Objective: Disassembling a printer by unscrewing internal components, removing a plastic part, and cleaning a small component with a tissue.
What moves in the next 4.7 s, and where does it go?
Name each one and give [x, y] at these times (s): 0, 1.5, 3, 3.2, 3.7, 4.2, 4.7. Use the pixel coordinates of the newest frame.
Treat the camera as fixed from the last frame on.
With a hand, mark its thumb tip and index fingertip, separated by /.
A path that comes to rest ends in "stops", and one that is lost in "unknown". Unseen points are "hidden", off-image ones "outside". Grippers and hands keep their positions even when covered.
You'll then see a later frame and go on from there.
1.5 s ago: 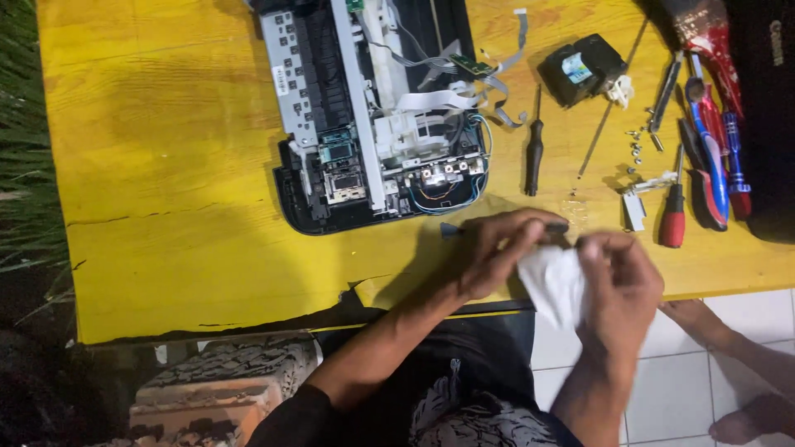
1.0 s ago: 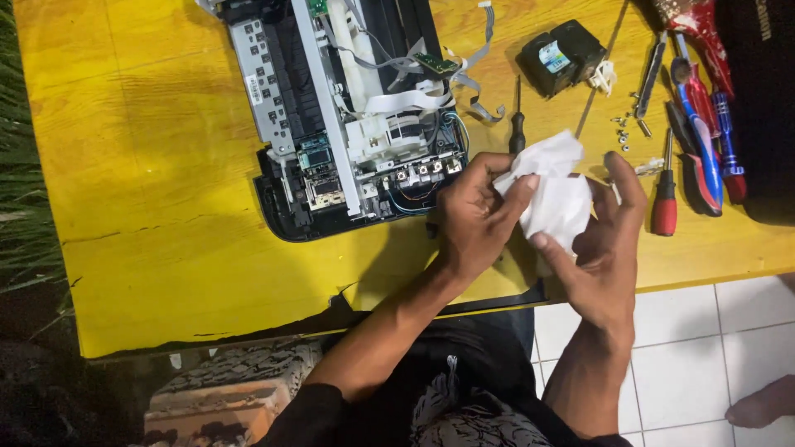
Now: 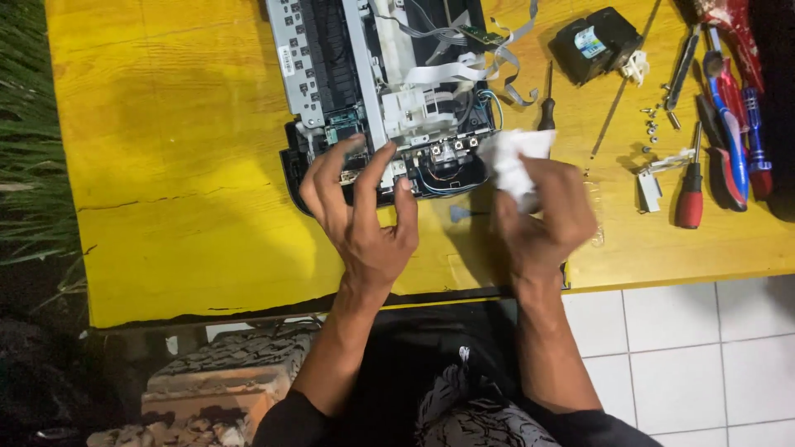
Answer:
white tissue: [515, 161] [418, 130] [411, 234] [401, 254] [316, 227] [349, 228] [340, 256]
blue and white wire with connector: [462, 187] [462, 187] [462, 187] [462, 187] [485, 170] [490, 151] [491, 148]
left hand: [397, 174]/[396, 146] [403, 190]/[344, 154] [417, 240]/[396, 197] [394, 244]/[402, 224] [399, 203]/[397, 182] [412, 204]/[413, 169] [421, 213]/[411, 170]
right hand: [512, 168]/[517, 167] [411, 147]/[429, 119] [419, 245]/[424, 224] [409, 258]/[410, 238] [424, 192]/[418, 182] [429, 185]/[427, 180] [425, 181]/[426, 186]

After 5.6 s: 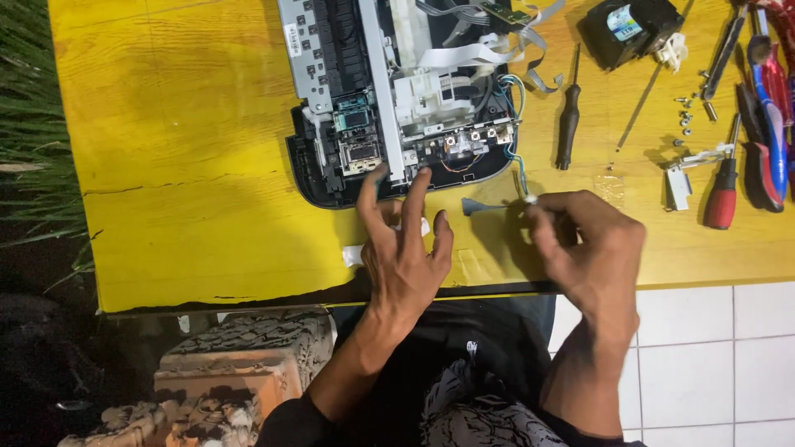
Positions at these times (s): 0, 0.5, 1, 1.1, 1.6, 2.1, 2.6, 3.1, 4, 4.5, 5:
blue and white wire with connector: [518, 164] [549, 135] [521, 137] stops
left hand: [435, 215]/[423, 177] [437, 217]/[417, 195] [454, 223]/[445, 188] [451, 225]/[440, 195] [442, 221]/[437, 178] [444, 220]/[438, 173] [450, 220]/[440, 171] [449, 219]/[438, 174] [454, 218]/[439, 171] [452, 222]/[438, 178] [440, 227]/[434, 197]
right hand: [536, 210]/[537, 209] [611, 179]/[606, 167] [490, 188]/[490, 179] [454, 178]/[457, 172] [448, 164]/[460, 170] [450, 166]/[459, 175] [457, 164]/[464, 164] [457, 163]/[466, 174] [508, 162]/[506, 165] [572, 167]/[569, 165] [445, 177]/[453, 168]

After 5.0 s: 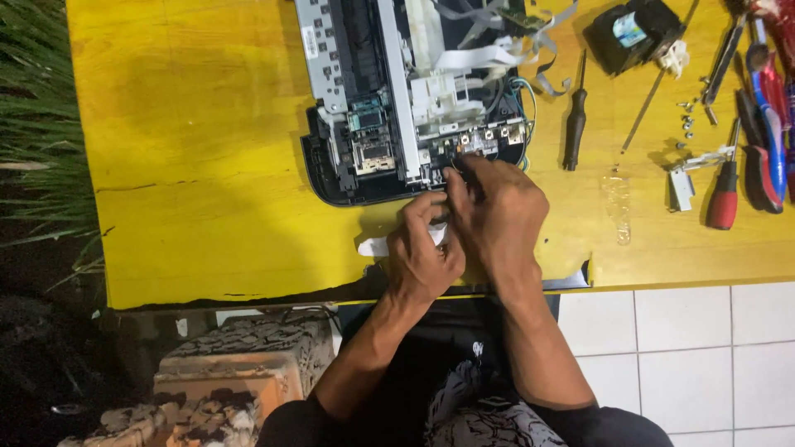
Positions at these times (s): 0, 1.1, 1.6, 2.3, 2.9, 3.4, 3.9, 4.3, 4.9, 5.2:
white tissue: [379, 246] [377, 248] [378, 248] [382, 246] [396, 229] stops
thin orange and black wire with ferrite ring: [460, 159] [469, 165] [469, 168] [497, 167] [501, 160] [563, 151] [555, 161] [481, 175] stops
left hand: [447, 224]/[442, 194] [443, 224]/[442, 190] [454, 216]/[450, 191] [463, 214]/[466, 188] [491, 227]/[494, 170] [496, 212]/[476, 154] [489, 212]/[458, 156] [477, 237]/[455, 156] [481, 234]/[444, 157] [478, 235]/[442, 159]
right hand: [453, 174]/[461, 166] [458, 171]/[463, 187] [467, 175]/[470, 182] [518, 168]/[524, 174] [519, 164]/[516, 164] [601, 148]/[609, 148] [576, 164]/[632, 141] [510, 175]/[504, 163] [497, 167]/[498, 150] [506, 169]/[501, 154]

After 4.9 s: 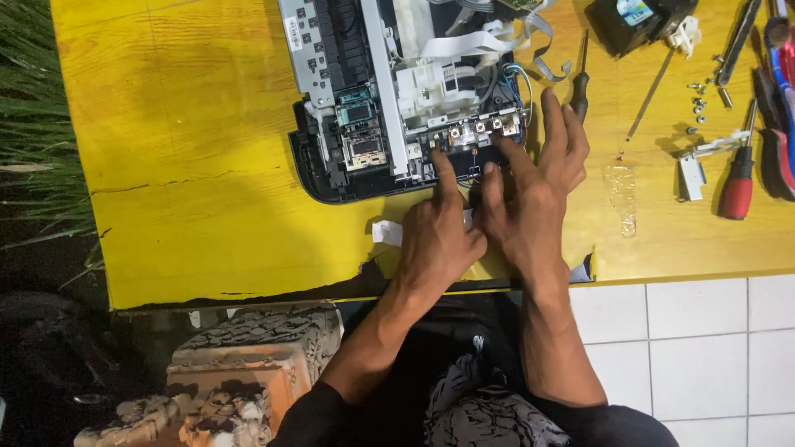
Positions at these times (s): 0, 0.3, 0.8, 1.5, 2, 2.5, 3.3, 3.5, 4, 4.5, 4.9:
white tissue: [390, 232] [390, 228] [389, 234] [400, 235] [400, 236] [397, 243] [384, 247] [384, 247] [423, 244] [512, 228] [579, 216]
thin orange and black wire with ferrite ring: [475, 168] [475, 168] [475, 168] [515, 169] [535, 140] [489, 182] [473, 180] [470, 179] [475, 181] [481, 178] [481, 178]
left hand: [478, 228]/[438, 148] [475, 229]/[436, 151] [482, 228]/[445, 152] [501, 224]/[498, 175] [503, 222]/[502, 188] [491, 214]/[483, 189] [472, 214]/[481, 181] [472, 217]/[482, 183] [443, 228]/[454, 198] [505, 242]/[498, 228] [564, 210]/[557, 215]
right hand: [492, 159]/[493, 141] [501, 161]/[496, 144] [481, 172]/[488, 146] [512, 192]/[508, 171] [538, 159]/[544, 143] [542, 193]/[539, 190] [491, 193]/[483, 190] [481, 187]/[478, 187] [489, 194]/[481, 184] [511, 240]/[518, 227] [564, 232]/[577, 220]

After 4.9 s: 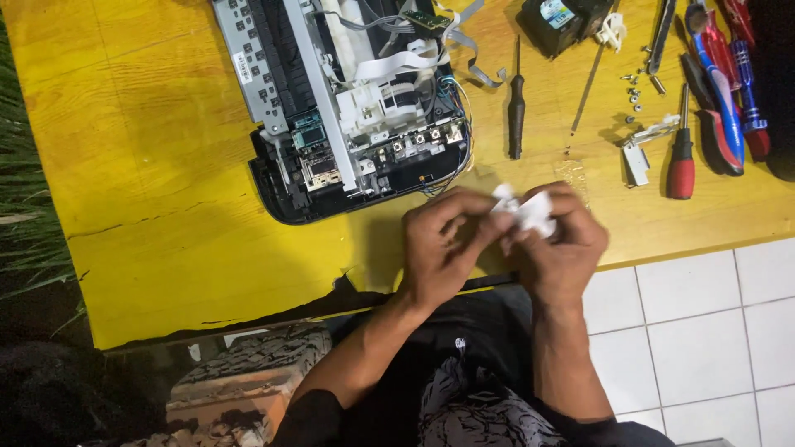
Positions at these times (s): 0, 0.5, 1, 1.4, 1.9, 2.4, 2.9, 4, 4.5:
white tissue: [524, 212] [601, 181] [599, 179] [612, 192] [597, 183] [523, 186] [524, 191] [489, 168] [476, 169]
black ink cartridge with blue label: [550, 21] [575, 14] [592, 26] [570, 137] [520, 181] [495, 183] [491, 178] [461, 171] [458, 169]
left hand: [503, 208]/[500, 214] [550, 59]/outside [596, 70]/outside [568, 169]/[576, 110] [520, 209]/[525, 148] [495, 188]/[501, 158] [494, 197]/[500, 155] [453, 189]/[484, 150] [462, 187]/[472, 149]
right hand: [515, 229]/[529, 217] [612, 189]/[610, 184] [621, 189]/[611, 181] [655, 197]/[611, 178] [623, 188]/[604, 177] [539, 188]/[514, 193] [535, 183]/[522, 184] [478, 205]/[473, 172] [476, 188]/[486, 169]

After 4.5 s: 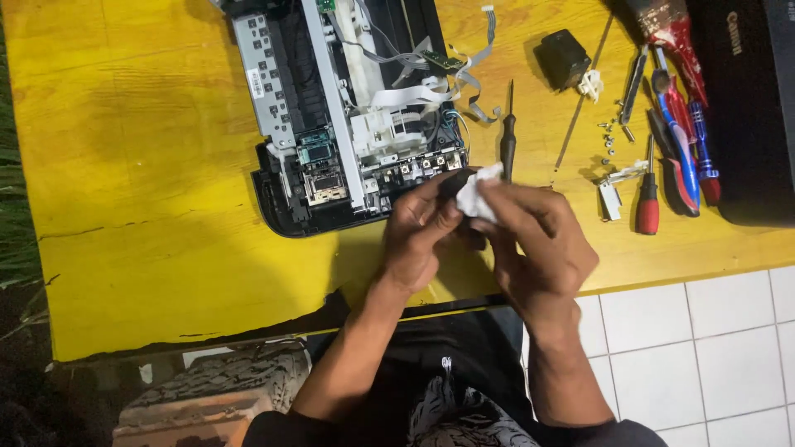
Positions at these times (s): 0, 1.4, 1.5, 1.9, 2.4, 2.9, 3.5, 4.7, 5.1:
white tissue: [479, 194] [536, 176] [522, 175] [544, 210] [554, 209] [500, 222] [509, 213] [579, 195] [542, 218]
black ink cartridge with blue label: [460, 192] [466, 196] [467, 194] [471, 197] [474, 199] [473, 200] [477, 206] stops
left hand: [462, 209]/[470, 176] [455, 189]/[473, 203] [456, 188]/[475, 199] [459, 189]/[476, 204] [460, 199]/[487, 191] [462, 208]/[486, 184] [478, 206]/[490, 199] [454, 207]/[487, 209] [454, 207]/[490, 206]
right hand: [478, 211]/[490, 194] [516, 172]/[560, 149] [498, 182]/[525, 162] [521, 213]/[536, 203] [533, 199]/[543, 197] [517, 211]/[504, 208] [527, 212]/[494, 208] [584, 204]/[586, 186] [535, 220]/[560, 195]

